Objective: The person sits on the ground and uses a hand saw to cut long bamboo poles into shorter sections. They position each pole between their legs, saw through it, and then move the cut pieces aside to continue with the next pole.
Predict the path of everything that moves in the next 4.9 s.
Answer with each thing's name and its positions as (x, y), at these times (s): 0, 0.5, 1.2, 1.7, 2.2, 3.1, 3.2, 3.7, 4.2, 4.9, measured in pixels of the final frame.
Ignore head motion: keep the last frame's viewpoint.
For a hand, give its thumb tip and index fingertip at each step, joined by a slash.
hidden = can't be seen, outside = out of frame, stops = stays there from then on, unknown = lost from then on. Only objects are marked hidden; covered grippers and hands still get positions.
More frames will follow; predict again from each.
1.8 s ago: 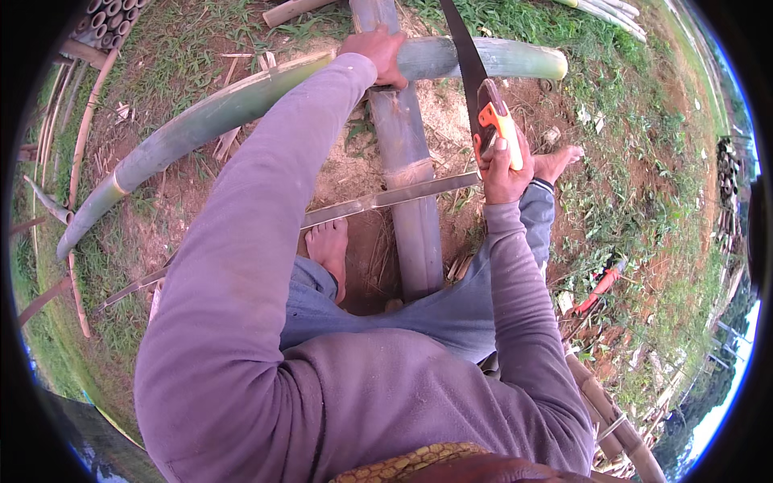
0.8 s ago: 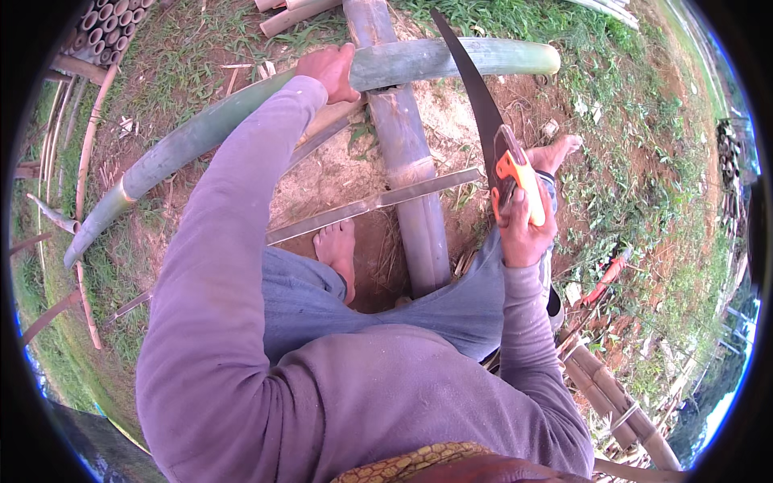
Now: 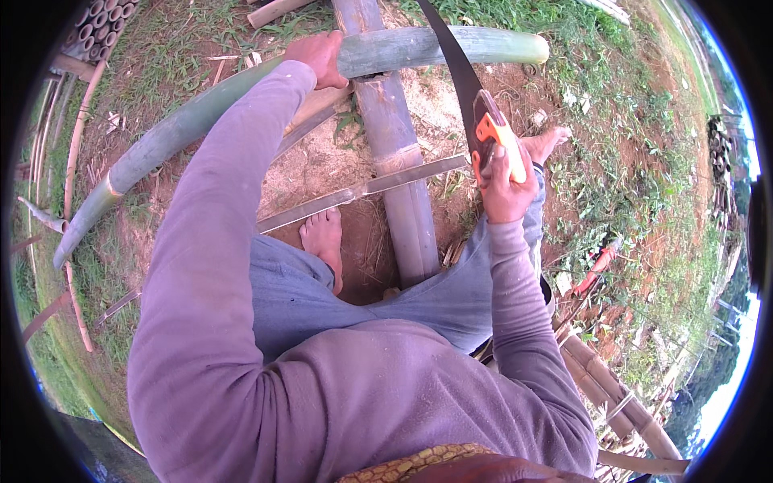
hand saw with orange handle: (477, 101) (471, 87) (463, 66) (460, 58) (462, 56) (461, 55) (453, 56) (457, 77) (455, 68) (470, 101)
long green bamboo pole: (231, 94) (229, 92) (227, 93) (226, 91) (226, 90) (226, 90) (220, 95) (210, 93) (204, 92) (217, 90)
right hand: (500, 149)/(504, 135) (493, 133)/(498, 118) (481, 97)/(486, 89) (477, 92)/(482, 84) (475, 84)/(479, 76) (479, 93)/(486, 86) (469, 88)/(475, 80) (463, 123)/(475, 110) (452, 120)/(464, 108) (481, 156)/(498, 138)

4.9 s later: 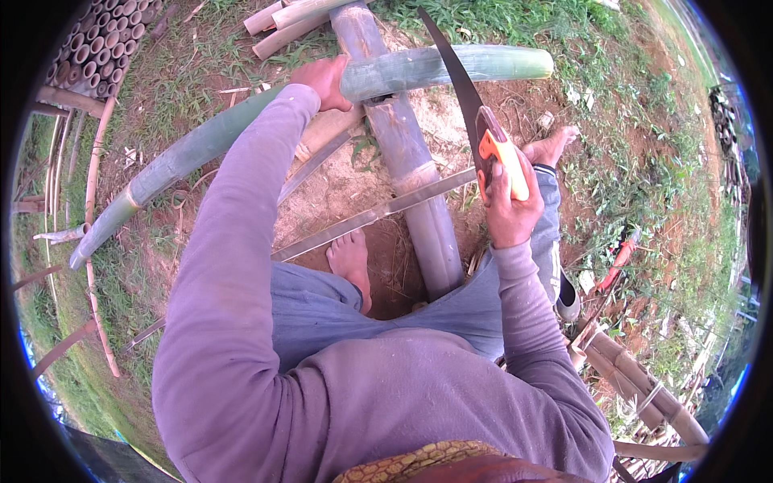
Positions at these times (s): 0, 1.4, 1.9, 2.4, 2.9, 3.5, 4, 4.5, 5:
hand saw with orange handle: (479, 117) (472, 77) (464, 64) (466, 68) (469, 75) (462, 70) (465, 75) (466, 76) (475, 103)
right hand: (495, 170)/(510, 150) (488, 133)/(499, 118) (477, 104)/(486, 93) (475, 112)/(487, 100) (481, 112)/(490, 101) (477, 98)/(486, 88) (478, 118)/(489, 107) (485, 97)/(489, 91) (504, 147)/(513, 127)

